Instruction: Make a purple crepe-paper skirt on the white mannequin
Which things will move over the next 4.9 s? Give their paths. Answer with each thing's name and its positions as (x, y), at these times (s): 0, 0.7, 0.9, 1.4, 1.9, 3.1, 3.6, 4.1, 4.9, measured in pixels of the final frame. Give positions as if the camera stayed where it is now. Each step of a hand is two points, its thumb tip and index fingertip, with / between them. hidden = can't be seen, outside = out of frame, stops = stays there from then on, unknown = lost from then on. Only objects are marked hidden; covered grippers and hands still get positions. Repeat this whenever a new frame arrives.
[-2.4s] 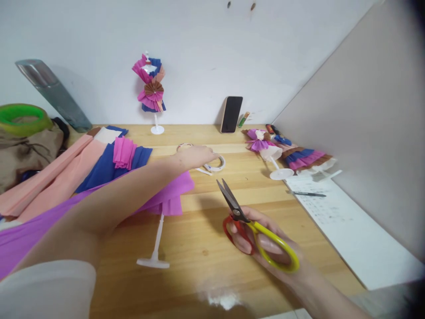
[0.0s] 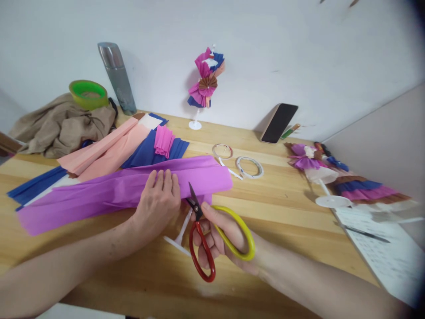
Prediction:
red and yellow handled scissors: (200, 215) (190, 215) (190, 216) (229, 244) (241, 244) (255, 233) stops
long purple crepe-paper sheet: (123, 193) (122, 193) (123, 193) (110, 188) (111, 185) (137, 198) (142, 198) (157, 187) (139, 205)
left hand: (170, 189)/(175, 176) (172, 191)/(175, 178) (172, 191)/(175, 178) (161, 171)/(167, 171) (164, 160)/(168, 166) (165, 162)/(166, 164) (164, 161)/(165, 161) unknown
right hand: (199, 199)/(193, 227) (190, 202)/(189, 238) (191, 204)/(189, 238) (221, 269)/(220, 256) (260, 262)/(244, 249) (247, 203)/(242, 183) (211, 174)/(212, 168) (214, 168)/(210, 160) (221, 172)/(218, 169)

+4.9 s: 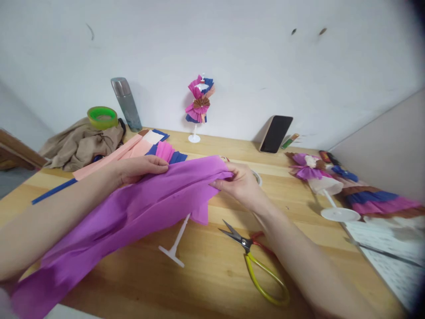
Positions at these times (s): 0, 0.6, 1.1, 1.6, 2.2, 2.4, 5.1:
long purple crepe-paper sheet: (133, 211) (122, 223) (121, 229) (114, 245) (114, 244) (119, 222) (119, 223)
left hand: (173, 171)/(168, 177) (151, 163)/(151, 172) (162, 181)/(159, 185) (155, 206)/(168, 206) (145, 188)/(141, 191) (145, 160)/(145, 165) (172, 202)/(172, 196)
right hand: (209, 183)/(207, 179) (203, 186)/(197, 183) (194, 191)/(187, 189) (200, 201)/(190, 204) (205, 208)/(196, 207) (204, 197)/(200, 193) (196, 179)/(197, 178)

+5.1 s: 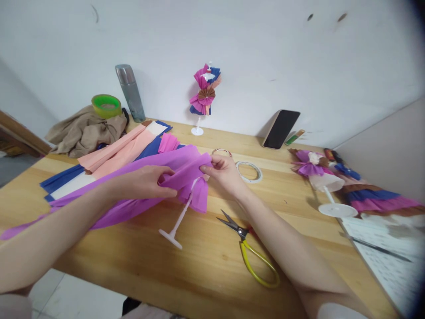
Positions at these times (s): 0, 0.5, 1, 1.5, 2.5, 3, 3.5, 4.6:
long purple crepe-paper sheet: (123, 206) (122, 199) (129, 174) (136, 168) (136, 171) (138, 170) (138, 170) (144, 168)
black smartphone: (281, 129) (281, 129) (281, 129) (281, 123) (280, 125) (280, 126) (273, 121) (272, 122)
left hand: (173, 189)/(174, 183) (154, 176)/(160, 180) (162, 175)/(170, 178) (161, 182)/(167, 187) (160, 183)/(169, 188) stops

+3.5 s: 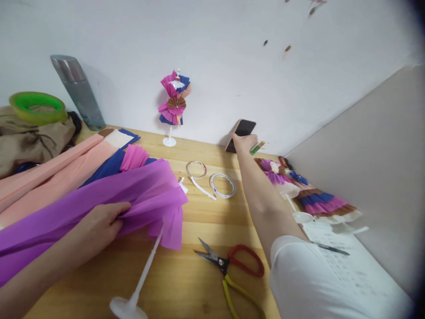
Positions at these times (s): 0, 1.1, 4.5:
long purple crepe-paper sheet: (83, 204) (93, 200) (62, 250)
left hand: (117, 221)/(132, 220) (119, 221)/(132, 226) (135, 194)/(130, 201)
right hand: (233, 134)/(247, 132) (231, 137)/(247, 136) (240, 275)/(214, 240)

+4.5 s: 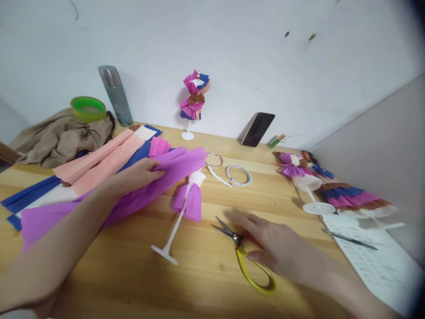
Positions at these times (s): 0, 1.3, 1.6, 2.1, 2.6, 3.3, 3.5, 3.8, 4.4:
red and yellow handled scissors: (238, 240) hidden (198, 240) (205, 247) (205, 249) (202, 250) stops
long purple crepe-paper sheet: (120, 206) (115, 214) (114, 210) (116, 210) (121, 210) stops
left hand: (166, 173)/(161, 178) (165, 211)/(172, 203) (167, 214)/(174, 210) (167, 218)/(175, 212) (171, 220)/(176, 220) (173, 220)/(177, 219) (173, 220)/(176, 220) (176, 221)/(178, 224) (176, 222)/(176, 229)

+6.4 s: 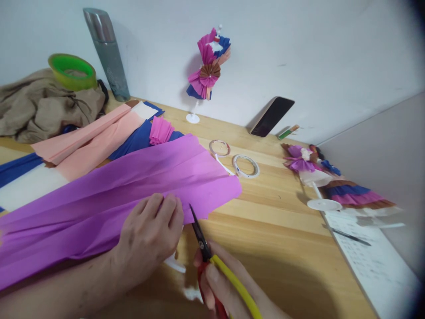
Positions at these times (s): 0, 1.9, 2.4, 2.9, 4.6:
red and yellow handled scissors: (207, 255) hidden hidden hidden (197, 227)
left hand: (171, 209)/(178, 202) (178, 214)/(181, 207) (176, 214)/(182, 207) (170, 208)/(178, 205) (170, 214)/(179, 216)

